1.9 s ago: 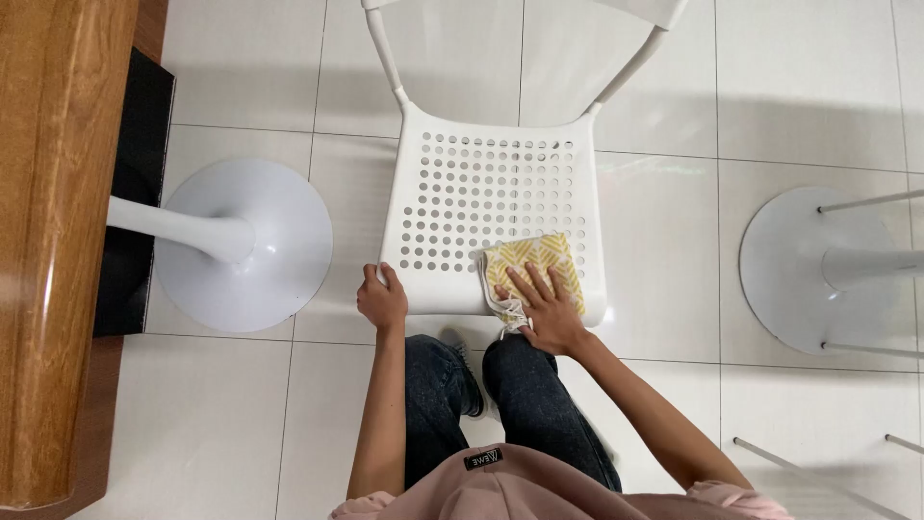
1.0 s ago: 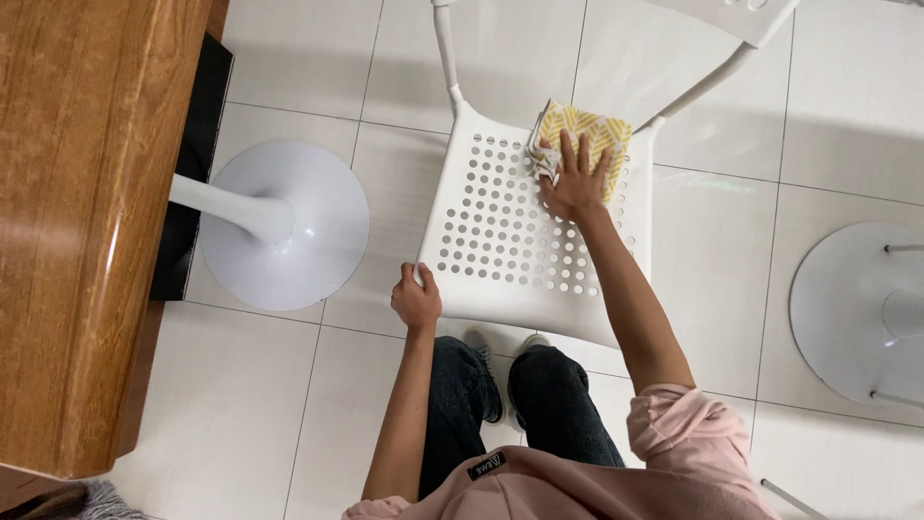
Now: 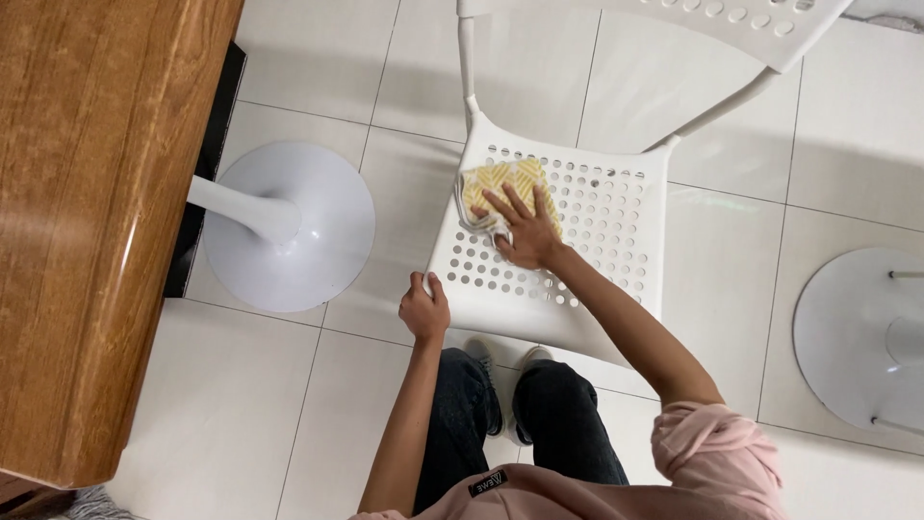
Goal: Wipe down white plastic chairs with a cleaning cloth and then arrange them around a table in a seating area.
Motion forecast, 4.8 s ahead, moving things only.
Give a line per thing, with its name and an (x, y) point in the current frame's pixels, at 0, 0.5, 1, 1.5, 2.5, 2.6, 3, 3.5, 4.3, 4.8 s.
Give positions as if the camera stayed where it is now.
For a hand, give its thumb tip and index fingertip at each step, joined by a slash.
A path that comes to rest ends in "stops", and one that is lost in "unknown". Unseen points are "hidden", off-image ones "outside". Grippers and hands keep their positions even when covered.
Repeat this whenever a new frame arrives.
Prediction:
white perforated plastic chair: (560, 224) (556, 216) (558, 221) (559, 226) (555, 224) (555, 223) (550, 223) (556, 224) (585, 146) (580, 139)
yellow patterned cleaning cloth: (505, 196) (485, 118) (481, 137) (440, 260) (604, 328) (624, 330) (665, 331) (691, 334) (725, 247) (718, 205)
left hand: (431, 276)/(429, 284) (431, 276)/(429, 283) (431, 276)/(429, 280) (395, 292)/(389, 277) (445, 290)/(431, 275) (446, 289)/(432, 275) (443, 290)/(428, 277) (440, 290)/(421, 274) (496, 177)/(445, 150) (491, 153)/(442, 132)
right hand: (498, 238)/(486, 210) (457, 142)/(469, 124) (454, 176)/(471, 162) (427, 314)/(435, 292) (603, 379)/(609, 361) (616, 383)/(626, 366) (654, 329)/(648, 338) (685, 341)/(661, 350) (761, 289)/(702, 247) (725, 210)/(738, 200)

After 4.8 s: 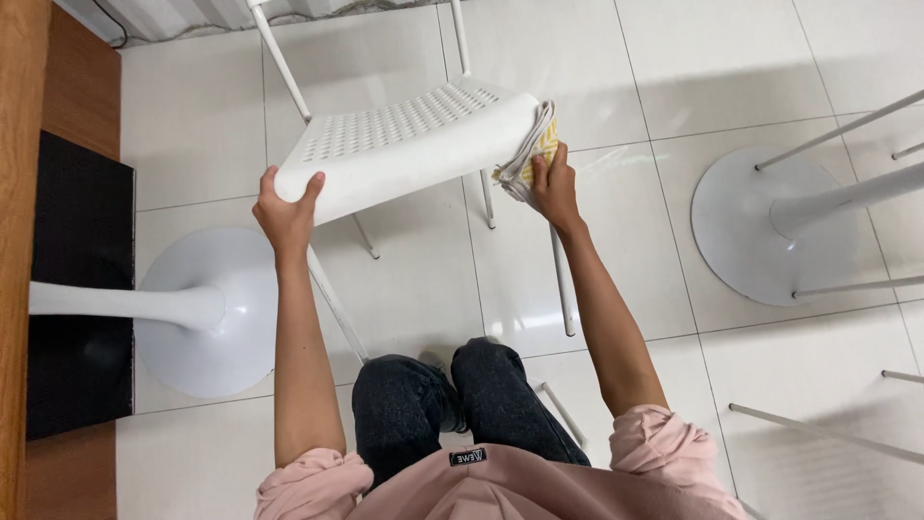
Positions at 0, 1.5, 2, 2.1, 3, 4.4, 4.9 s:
white perforated plastic chair: (401, 137) (404, 119) (407, 118) (405, 119) (414, 114) (407, 108) (408, 124)
yellow patterned cleaning cloth: (528, 153) (524, 146) (546, 245) (547, 262) (333, 230) (374, 360) (325, 243)
left hand: (323, 172)/(278, 169) (319, 146)/(277, 138) (314, 138)/(277, 134) (313, 139)/(275, 135) (316, 154)/(280, 148) (292, 144)/(271, 136) (303, 169)/(277, 161)
right hand: (533, 155)/(543, 144) (531, 129)/(537, 134) (552, 240)/(559, 244) (555, 257)/(562, 262) (344, 226)/(336, 216) (374, 375)/(366, 359) (311, 250)/(306, 247)

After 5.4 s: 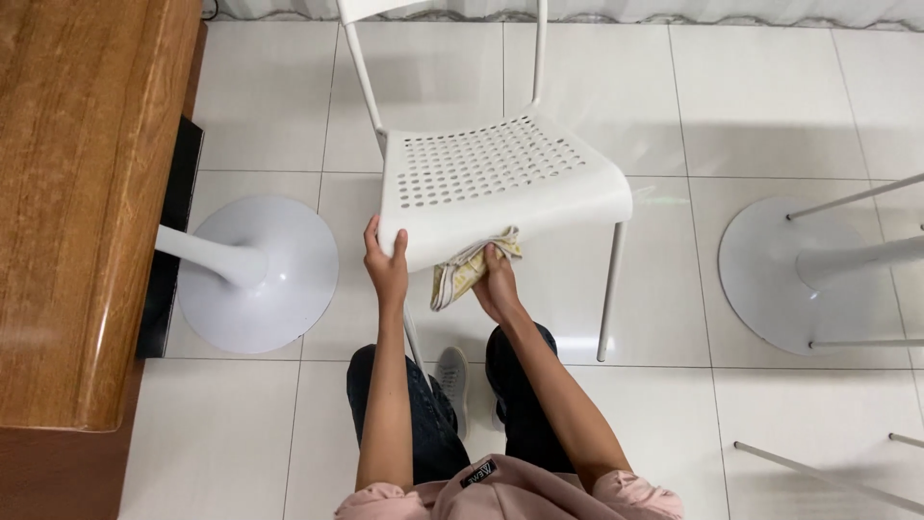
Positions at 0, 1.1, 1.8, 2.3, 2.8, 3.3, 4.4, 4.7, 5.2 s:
white perforated plastic chair: (491, 166) (512, 195) (524, 205) (519, 205) (532, 196) (513, 202) (592, 188) (611, 211) (584, 239)
yellow patterned cleaning cloth: (469, 267) (623, 257) (593, 277) (602, 268) (527, 286) (516, 292) (628, 284) (644, 308) (648, 329)
left hand: (405, 229)/(378, 215) (452, 293)/(422, 277) (504, 314)/(466, 297) (493, 294)/(457, 280) (376, 114)/(364, 101) (348, 163)/(335, 149) (594, 308)/(599, 296) (538, 219)/(515, 152) (513, 276)/(486, 265)
right hand: (491, 249)/(477, 244) (648, 231)/(630, 234) (596, 256)/(591, 268) (585, 261)/(591, 271) (513, 295)/(511, 268) (504, 322)/(491, 280) (597, 302)/(601, 287) (610, 309)/(615, 311) (621, 337)/(617, 338)

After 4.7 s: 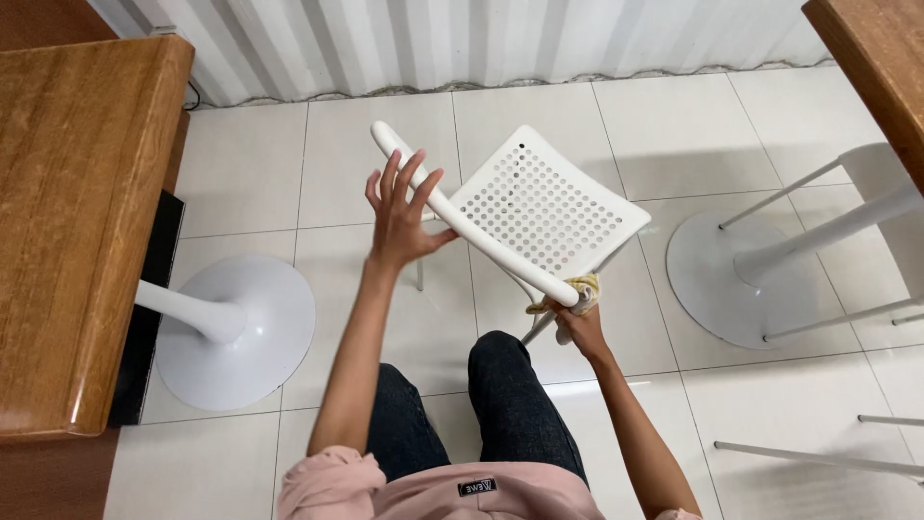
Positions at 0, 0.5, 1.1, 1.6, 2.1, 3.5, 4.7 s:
white perforated plastic chair: (531, 214) (516, 241) (484, 280) (475, 207) (470, 189) (471, 200) (472, 201)
yellow patterned cleaning cloth: (577, 296) (591, 320) (605, 300) (617, 180) (610, 134) (578, 193) (547, 373)
left hand: (471, 225)/(442, 170) (455, 272)/(429, 264) (452, 254)/(422, 264) (380, 222)/(355, 222) (380, 208)/(371, 220) (387, 201)/(380, 216) (378, 201)/(373, 213)
right hand: (549, 302)/(555, 302) (569, 331)/(566, 333) (584, 295)/(577, 307) (591, 181)/(605, 184) (590, 142)/(619, 125) (583, 192)/(598, 182) (550, 371)/(562, 362)

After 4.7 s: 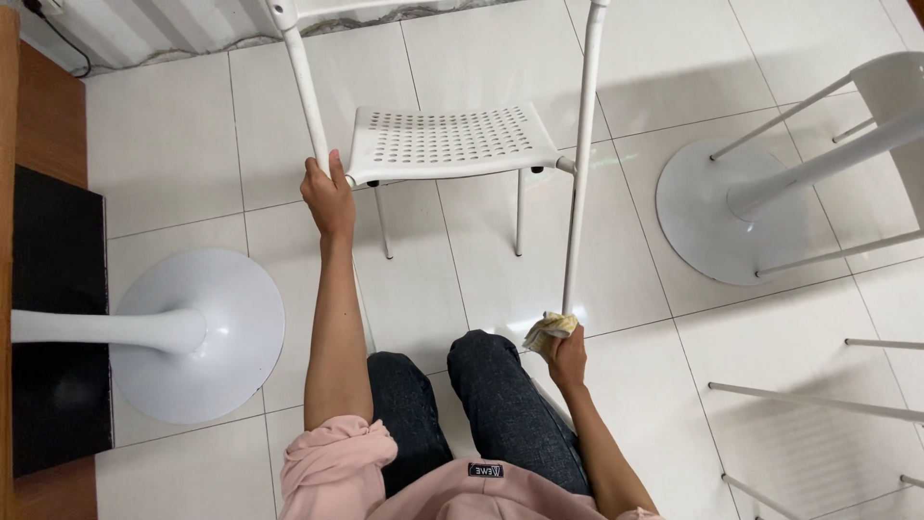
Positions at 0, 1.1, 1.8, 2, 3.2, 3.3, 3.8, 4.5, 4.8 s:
yellow patterned cleaning cloth: (550, 332) (568, 108) (551, 267) (548, 296) (512, 165) (485, 161) (303, 82) (319, 126) (328, 156)
left hand: (334, 151)/(330, 169) (338, 156)/(336, 176) (337, 149)/(331, 167) (335, 147)/(331, 165) (346, 149)/(344, 169) (346, 150)/(345, 170) (351, 164)/(350, 175) (293, 133)/(265, 125) (328, 115)/(320, 98)
right hand: (553, 330)/(565, 318) (576, 99)/(592, 82) (558, 265)/(575, 246) (553, 297)/(570, 278) (521, 165)/(528, 147) (497, 157)/(495, 143) (306, 54)/(311, 48) (317, 139)/(334, 126) (310, 159)/(332, 131)

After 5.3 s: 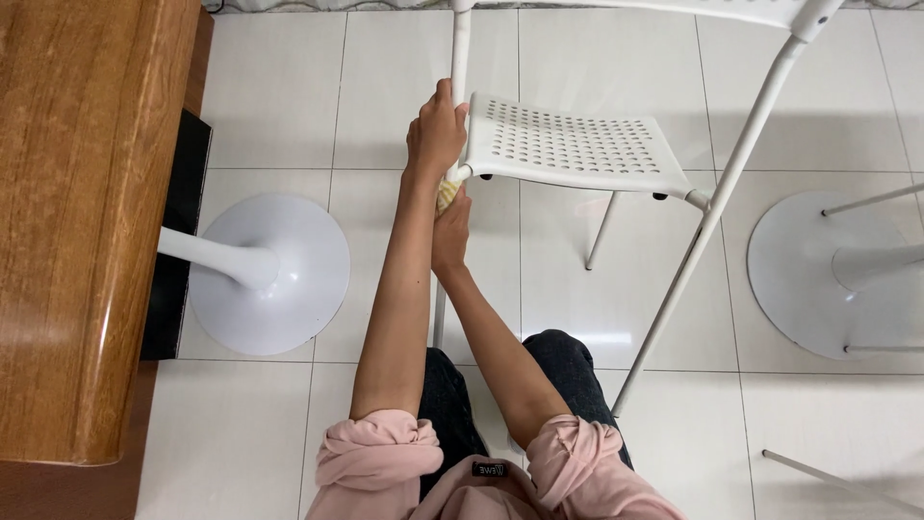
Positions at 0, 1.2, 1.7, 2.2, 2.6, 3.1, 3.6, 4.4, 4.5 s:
white perforated plastic chair: (572, 147) (571, 141) (585, 143) (542, 138) (559, 142) (563, 145) (567, 143) stops
yellow patterned cleaning cloth: (446, 196) (464, 303) (454, 32) outside outside outside outside outside outside
left hand: (460, 106)/(453, 91) (463, 107)/(459, 93) (447, 131)/(442, 115) (445, 131)/(439, 119) (442, 129)/(441, 121) (445, 133)/(440, 121) stops
right hand: (427, 207)/(459, 180) (472, 306)/(488, 285) (415, 32)/(407, 7) outside outside outside outside outside outside

